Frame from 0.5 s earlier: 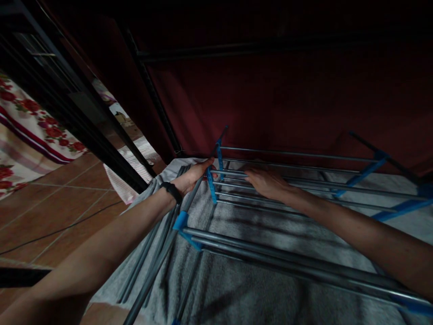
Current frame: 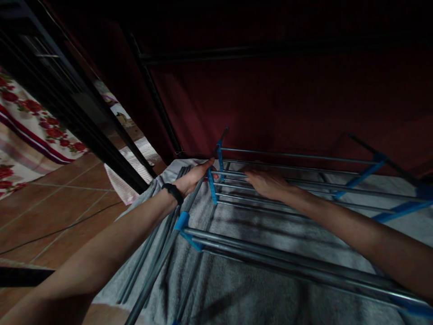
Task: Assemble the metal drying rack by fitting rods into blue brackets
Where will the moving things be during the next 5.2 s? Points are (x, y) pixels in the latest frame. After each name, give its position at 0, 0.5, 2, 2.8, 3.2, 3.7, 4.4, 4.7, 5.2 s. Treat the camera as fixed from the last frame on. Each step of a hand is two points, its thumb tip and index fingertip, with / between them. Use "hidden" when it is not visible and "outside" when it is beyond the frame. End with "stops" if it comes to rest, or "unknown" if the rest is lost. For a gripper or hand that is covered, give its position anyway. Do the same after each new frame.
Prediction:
right hand: (247, 180)/(246, 180) (247, 178)/(246, 177) (245, 179)/(245, 176) (245, 178)/(247, 180) (244, 177)/(246, 181) (244, 178)/(245, 178) (244, 180)/(248, 181) (244, 179)/(248, 181) (250, 195)/(240, 190)

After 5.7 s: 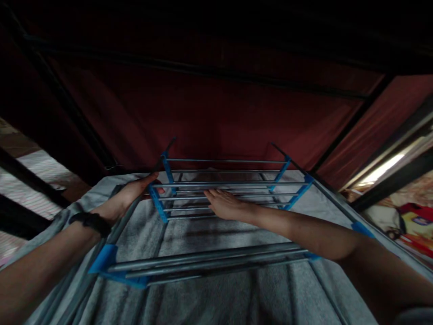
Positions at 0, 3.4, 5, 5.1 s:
left hand: (162, 174)/(162, 182) outside/(208, 316) outside/(204, 308) outside/(201, 308)
right hand: (210, 206)/(204, 197) (347, 249)/(346, 236) unknown

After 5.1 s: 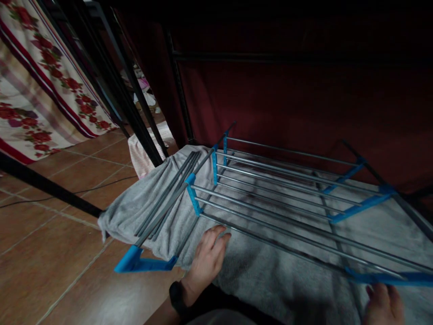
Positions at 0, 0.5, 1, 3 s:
metal rack with blue brackets: hidden (272, 201) (263, 196) (270, 195)
left hand: (222, 244)/(231, 235) (216, 231)/(221, 220) (231, 227)/(232, 222) (246, 220)/(251, 214)

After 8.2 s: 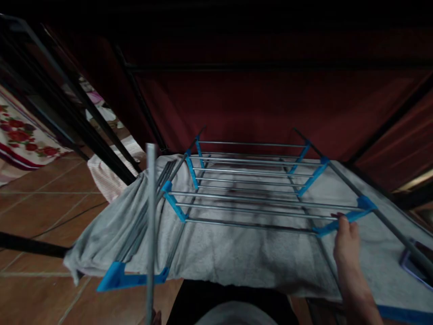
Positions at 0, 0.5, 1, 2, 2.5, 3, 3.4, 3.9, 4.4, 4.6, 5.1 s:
gray metal rod: hidden (250, 297) (243, 284) (237, 243) (237, 236) (237, 232) (238, 229) (239, 227) (239, 226) (246, 227) (248, 226)

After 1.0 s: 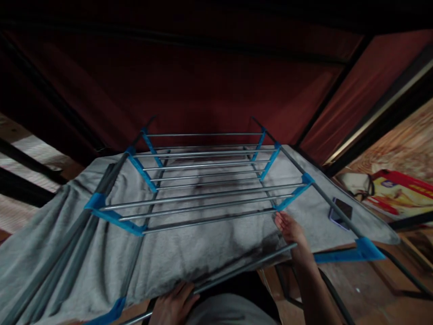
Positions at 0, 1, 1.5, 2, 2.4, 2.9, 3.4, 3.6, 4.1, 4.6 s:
gray metal rod: (216, 281) (205, 243) (205, 236) (205, 232) (205, 228) (205, 227) (206, 225) (214, 224) (215, 222) (217, 221)
left hand: (193, 294)/(195, 292) (207, 244)/(209, 240) (206, 239)/(208, 234) (205, 235)/(205, 231) (206, 232)/(205, 228) (207, 230)/(207, 226) (207, 227)/(207, 224) (208, 228)/(209, 225) (209, 225)/(208, 223) (207, 225)/(208, 222)
right hand: (282, 215)/(282, 214) (278, 214)/(278, 212) (276, 208)/(279, 210) unknown

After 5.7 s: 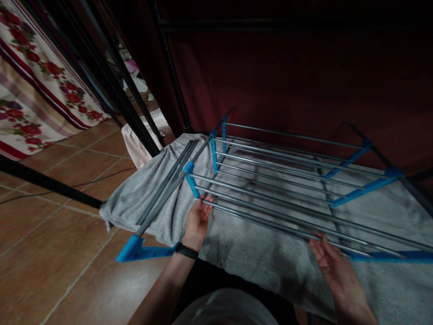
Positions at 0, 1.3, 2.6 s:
left hand: (202, 201)/(204, 197) (207, 207)/(206, 208) (186, 190)/(199, 192)
right hand: (323, 241)/(321, 238) (234, 214)/(224, 206) (225, 212)/(220, 203)

